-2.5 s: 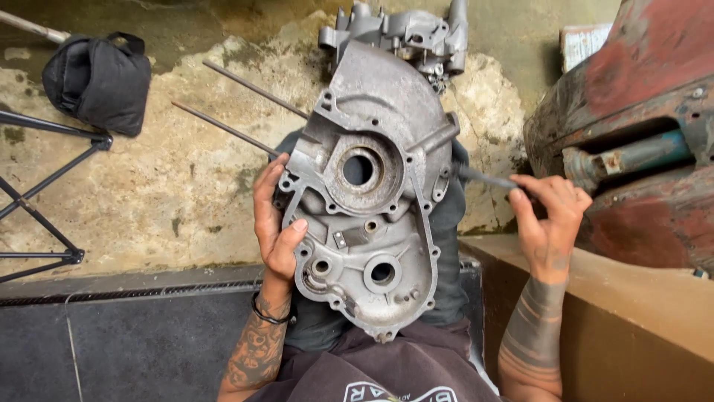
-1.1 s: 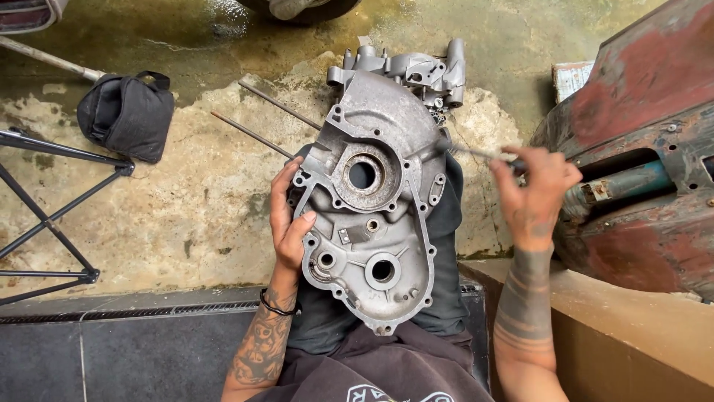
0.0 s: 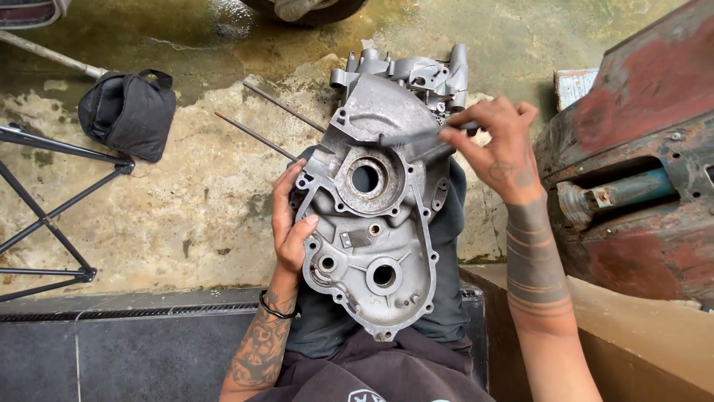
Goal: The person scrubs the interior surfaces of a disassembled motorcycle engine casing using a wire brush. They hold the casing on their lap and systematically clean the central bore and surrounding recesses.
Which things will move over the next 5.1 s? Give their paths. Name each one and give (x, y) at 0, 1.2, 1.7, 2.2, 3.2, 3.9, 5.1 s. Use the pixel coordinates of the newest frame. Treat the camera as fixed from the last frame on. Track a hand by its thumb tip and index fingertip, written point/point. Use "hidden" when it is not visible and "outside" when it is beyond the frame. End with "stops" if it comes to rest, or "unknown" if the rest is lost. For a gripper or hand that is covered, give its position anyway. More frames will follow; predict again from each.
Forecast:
black-handled wire brush: (433, 134) (488, 190) (479, 217) (496, 209) (473, 212) (478, 222) (488, 180)
right hand: (444, 129)/(454, 124) (496, 193)/(505, 192) (496, 219)/(502, 217) (512, 211)/(518, 214) (485, 210)/(494, 211) (485, 226)/(493, 225) (489, 185)/(493, 188)

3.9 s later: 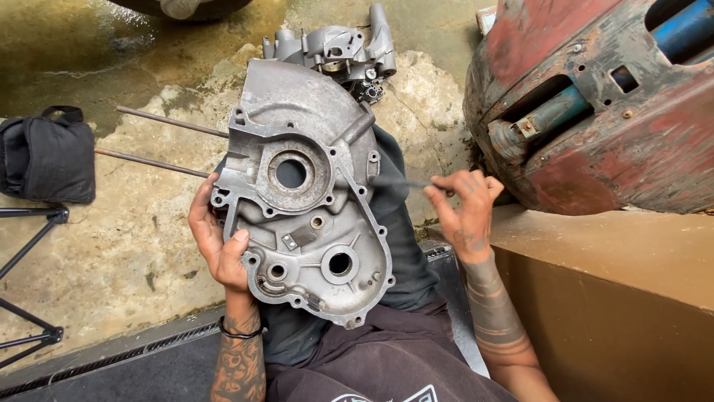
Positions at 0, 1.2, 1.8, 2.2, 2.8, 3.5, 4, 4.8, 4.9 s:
silver engine casing half with two long studs: (311, 201) (303, 188) (301, 188) (304, 189) (306, 192) (319, 236) (349, 250) (338, 228) (337, 229)
black-handled wire brush: (418, 183) (419, 139) (401, 144) (411, 139) (413, 138) (435, 152) (459, 175) (445, 162) (453, 160)
left hand: (242, 233)/(205, 185) (239, 222)/(205, 176) (239, 222)/(205, 175) (242, 221)/(208, 172) (244, 224)/(207, 174) (254, 277)/(215, 226) (281, 295)/(246, 243) (271, 268)/(234, 216) (269, 268)/(234, 216)
right hand: (426, 186)/(434, 183) (420, 144)/(426, 145) (413, 140)/(423, 138) (419, 140)/(429, 138) (419, 136)/(428, 135) (444, 159)/(449, 157) (468, 179)/(469, 178) (453, 169)/(461, 165) (457, 166)/(466, 163)

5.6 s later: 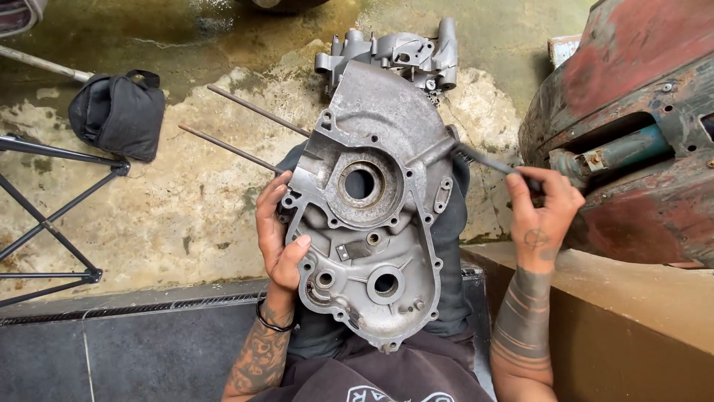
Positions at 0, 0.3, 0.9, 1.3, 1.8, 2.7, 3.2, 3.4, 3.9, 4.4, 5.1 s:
black-handled wire brush: (496, 165) (496, 173) (607, 177) outside (490, 165) (477, 191) (543, 182) (712, 219) outside (496, 189) (443, 122)
right hand: (502, 179)/(509, 176) (507, 181)/(505, 180) (603, 186)/(583, 176) outside (507, 183)/(503, 165) (499, 195)/(492, 182) (552, 203)/(550, 192) (694, 231)/(665, 216) (704, 232)/(694, 214) (507, 204)/(508, 192) (461, 138)/(456, 131)

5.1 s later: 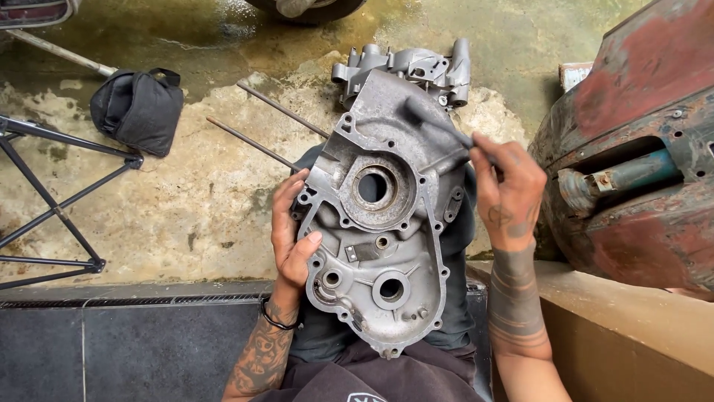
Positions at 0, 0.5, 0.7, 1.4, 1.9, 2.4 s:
black-handled wire brush: (455, 133) (430, 111) (421, 94) (426, 125) (432, 123) (459, 159)
right hand: (473, 150)/(468, 142) (443, 121)/(441, 111) (439, 108)/(436, 98) (449, 134)/(440, 125) (457, 132)/(446, 121) (482, 180)/(476, 165)

